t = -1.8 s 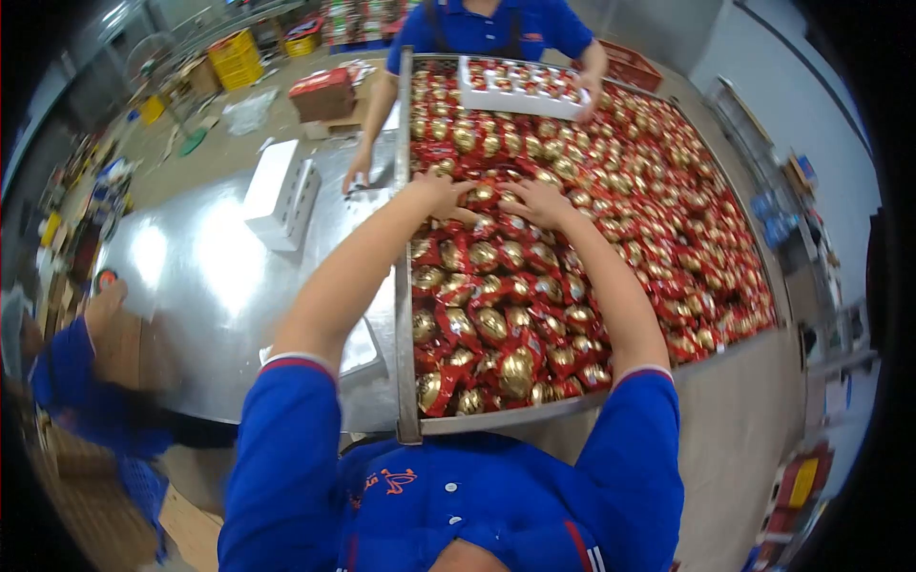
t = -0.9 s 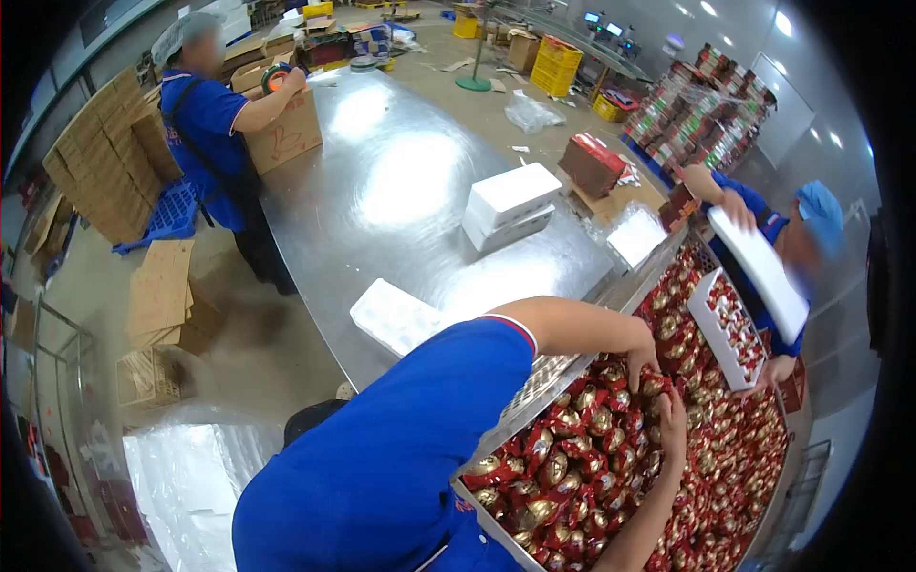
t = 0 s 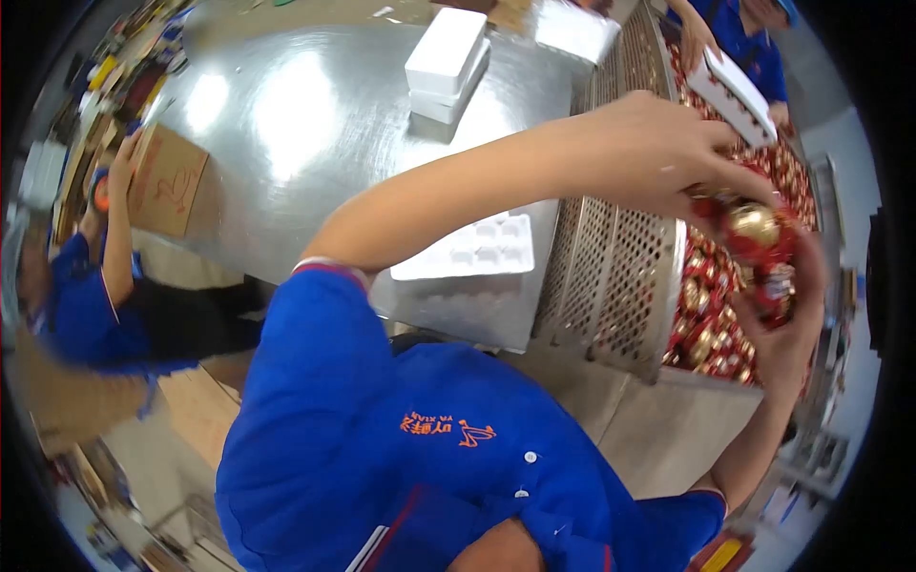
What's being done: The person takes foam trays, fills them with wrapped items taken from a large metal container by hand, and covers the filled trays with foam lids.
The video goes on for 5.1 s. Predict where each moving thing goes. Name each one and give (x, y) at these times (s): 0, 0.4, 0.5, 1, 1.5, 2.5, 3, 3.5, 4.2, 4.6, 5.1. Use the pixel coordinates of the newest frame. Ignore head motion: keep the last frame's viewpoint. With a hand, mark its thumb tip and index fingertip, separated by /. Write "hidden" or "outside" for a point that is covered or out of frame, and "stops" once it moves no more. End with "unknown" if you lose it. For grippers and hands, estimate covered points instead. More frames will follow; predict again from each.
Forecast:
bunch of red-gold wrapped eggs: (753, 243) (454, 220) (450, 231) (453, 238) (452, 242) (440, 234) (442, 235) (454, 232) (439, 236) (430, 235) (458, 239)
left hand: (699, 223)/(763, 205) (430, 240)/(453, 210) (422, 246)/(444, 220) (425, 253)/(444, 227) (430, 255)/(445, 230) (431, 253)/(442, 225) (431, 254)/(441, 228) (416, 251)/(428, 228) (406, 248)/(401, 218) (343, 212)/(356, 213) (414, 258)/(424, 250)
right hand: (745, 287)/(795, 222) (465, 249)/(475, 208) (458, 256)/(460, 217) (514, 237)/(521, 213) (509, 222)/(509, 226) (500, 221)/(512, 215) (485, 234)/(490, 227) (458, 241)/(463, 219) (420, 243)/(417, 215) (430, 240)/(438, 231) (433, 248)/(441, 241)

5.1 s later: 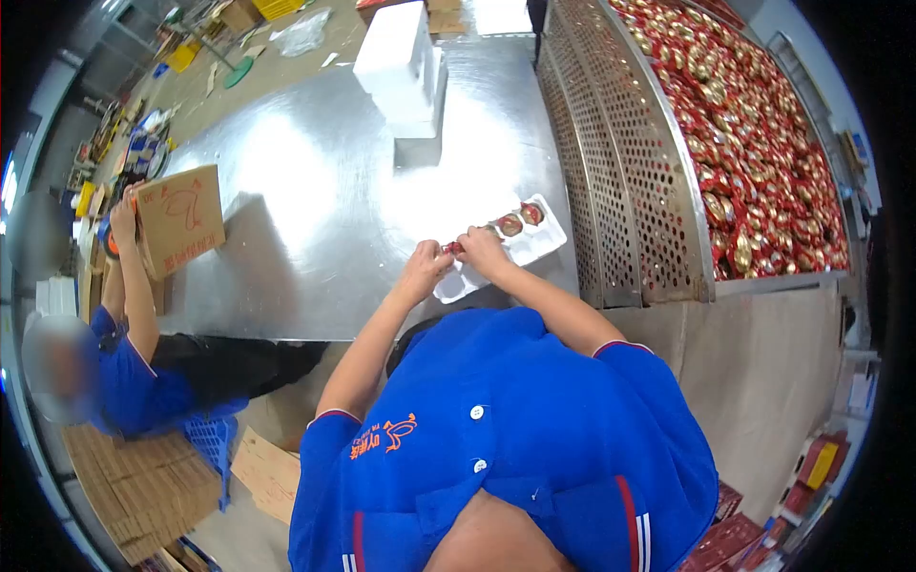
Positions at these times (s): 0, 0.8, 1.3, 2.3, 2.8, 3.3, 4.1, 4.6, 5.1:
white foam tray: (498, 249) (498, 249) (498, 249) (498, 249) (498, 249) (498, 249) (495, 250) (474, 243) (479, 264)
bunch of red-gold wrapped eggs: hidden hidden hidden (677, 40) (458, 265) (453, 274) (412, 259) (400, 282) (404, 266)
red-gold wrapped egg: hidden hidden (758, 185) (802, 165) (575, 283) (547, 243) (543, 270) stops
left hand: (444, 271)/(451, 260) (449, 279)/(460, 265) (709, 145)/(709, 107) (687, 4)/(685, 22) (440, 235)/(461, 241) (449, 245)/(458, 249) (390, 237)/(414, 241) (387, 261)/(408, 269) (417, 254)/(417, 235)
right hand: (459, 256)/(464, 247) (749, 242)/(760, 241) (752, 209)/(763, 178) (813, 178)/(804, 165) (578, 295)/(586, 276) (545, 244)/(551, 238) (547, 221)/(561, 214) (526, 204)/(529, 197) (520, 247)/(532, 223)

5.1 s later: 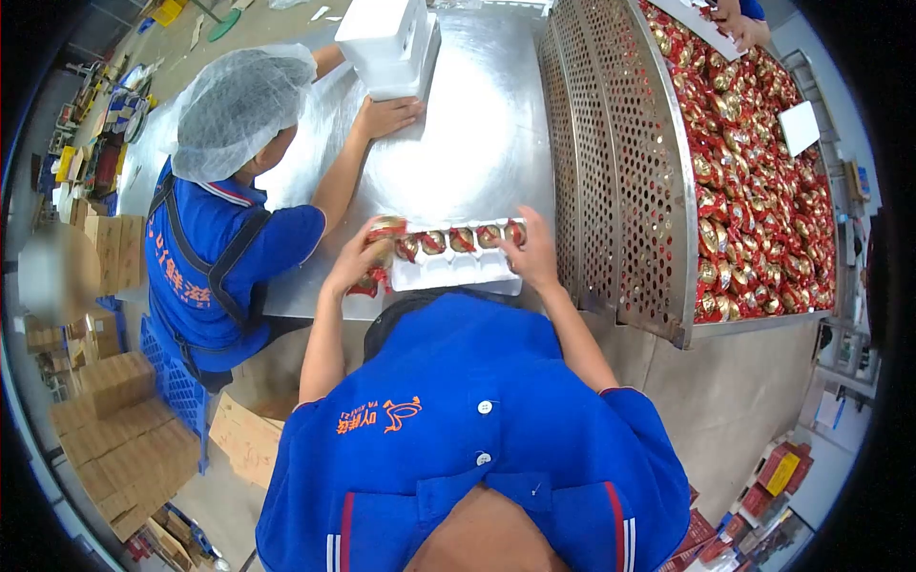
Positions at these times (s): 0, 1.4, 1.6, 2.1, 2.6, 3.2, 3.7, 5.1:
bunch of red-gold wrapped eggs: (376, 255) (391, 271) (398, 272) (461, 274) (484, 272) (468, 270) stops
red-gold wrapped egg: hidden hidden hidden hidden hidden (694, 146) (714, 157) (390, 283)
left hand: (391, 243)/(392, 221) (387, 251)/(393, 246) (388, 259)/(399, 246) (445, 292)/(461, 283) (443, 289)/(450, 286) (438, 286)/(451, 281) (436, 280)/(441, 278) (367, 284)/(362, 267)
right hand: (499, 243)/(514, 219) (459, 281)/(464, 260) (463, 274)/(469, 266) (458, 297)/(454, 285) (696, 174)/(697, 140) (683, 159)/(679, 122) (709, 165)/(704, 139) (405, 293)/(394, 278)

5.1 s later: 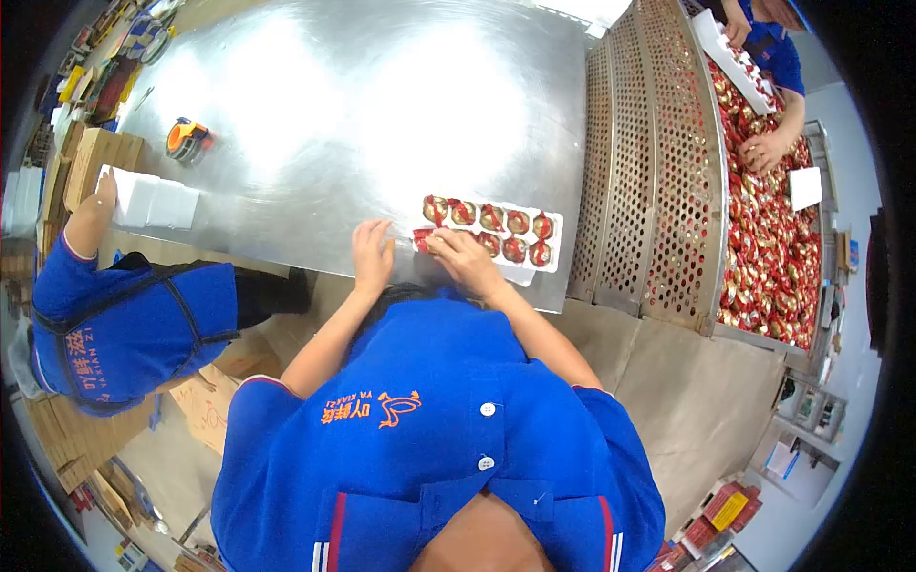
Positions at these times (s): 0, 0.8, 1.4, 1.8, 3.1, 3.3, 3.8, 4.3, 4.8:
white foam tray: (490, 235) (490, 235) (490, 235) (484, 235) (454, 258) (457, 248) (454, 228) (434, 142) (434, 142)
white foam lid: (512, 275) (512, 275) (512, 275) (512, 275) (456, 228) (463, 230) (465, 216) (441, 123) (441, 123)
right hand: (439, 255)/(434, 236) (429, 242)/(431, 239) (451, 229)/(452, 211) (553, 227)/(537, 230) (505, 216)/(532, 206) (508, 229)/(543, 212) (504, 241)/(516, 239) (453, 218)/(456, 207) (431, 315)/(427, 305)

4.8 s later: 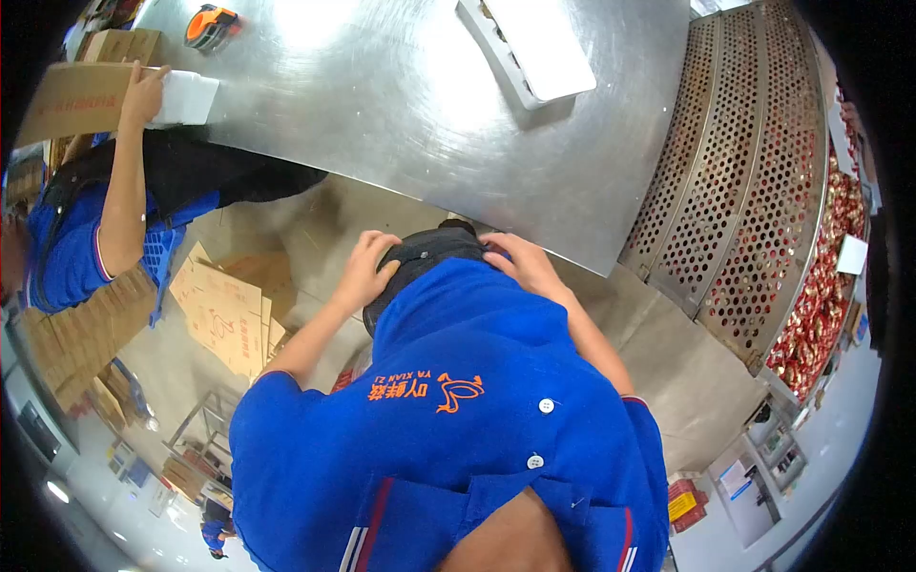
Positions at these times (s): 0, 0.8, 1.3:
left hand: (399, 267)/(398, 252) (491, 331)/(488, 320) (546, 348)/(554, 336)
right hand: (489, 259)/(485, 244) (527, 336)/(535, 327) (573, 375)/(579, 367)

